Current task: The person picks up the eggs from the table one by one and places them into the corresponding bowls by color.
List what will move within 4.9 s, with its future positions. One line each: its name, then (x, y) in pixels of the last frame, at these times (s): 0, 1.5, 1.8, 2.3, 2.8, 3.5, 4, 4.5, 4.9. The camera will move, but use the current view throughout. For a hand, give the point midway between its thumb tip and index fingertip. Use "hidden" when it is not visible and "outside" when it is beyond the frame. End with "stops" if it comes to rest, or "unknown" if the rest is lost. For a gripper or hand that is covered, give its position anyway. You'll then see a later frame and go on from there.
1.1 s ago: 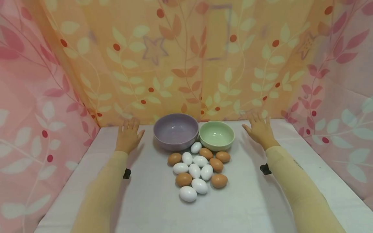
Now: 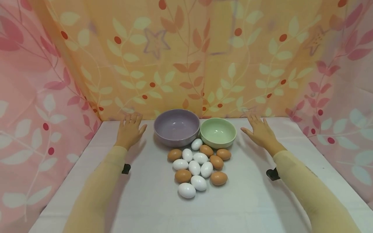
left hand: (142, 120) (151, 125) (153, 125) (154, 125) (152, 124) (152, 126) stops
right hand: (245, 122) (237, 128) (234, 130) (233, 131) (233, 136) (233, 141) (233, 144) (231, 148) (229, 151)

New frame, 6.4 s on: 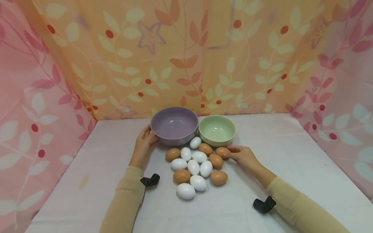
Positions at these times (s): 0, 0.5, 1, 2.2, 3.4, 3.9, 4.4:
brown egg: (223, 153) (223, 153) (227, 151) (223, 136) (214, 130) (212, 130) (210, 131)
right hand: (224, 151) (224, 151) (228, 149) (225, 133) (215, 127) (212, 128) (210, 130)

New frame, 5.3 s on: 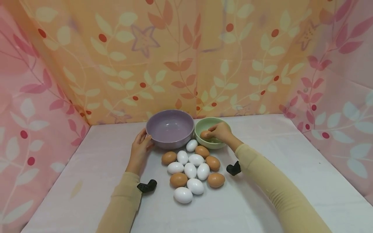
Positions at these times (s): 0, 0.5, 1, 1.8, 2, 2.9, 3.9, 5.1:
right hand: (206, 134) (206, 133) (210, 130) (217, 141) (217, 144) (216, 154) (212, 159) (213, 156)

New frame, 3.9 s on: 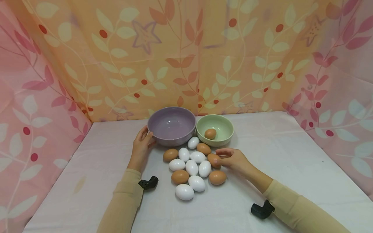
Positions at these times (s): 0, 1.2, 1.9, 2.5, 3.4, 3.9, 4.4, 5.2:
brown egg: (214, 161) (216, 157) (215, 144) (212, 133) (209, 125) stops
right hand: (214, 157) (215, 153) (215, 141) (213, 129) (211, 122) stops

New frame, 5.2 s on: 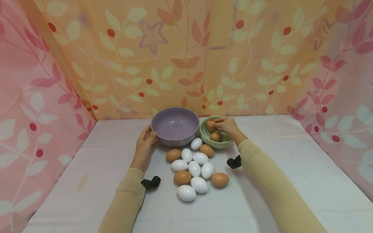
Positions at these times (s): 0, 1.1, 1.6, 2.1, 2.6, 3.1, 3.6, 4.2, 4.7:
right hand: (212, 123) (211, 127) (212, 124) (218, 130) (221, 146) (222, 159) (223, 167) (221, 173) (219, 178)

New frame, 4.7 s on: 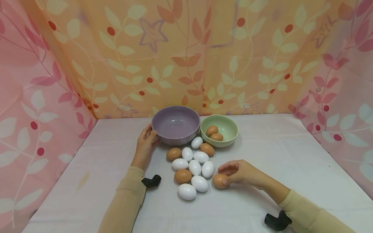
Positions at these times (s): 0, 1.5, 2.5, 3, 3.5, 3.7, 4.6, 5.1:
brown egg: (221, 181) (218, 140) (218, 124) (218, 122) (217, 121) (217, 122) (214, 126) (214, 128)
right hand: (220, 177) (221, 138) (219, 121) (219, 119) (219, 119) (218, 119) (215, 124) (216, 124)

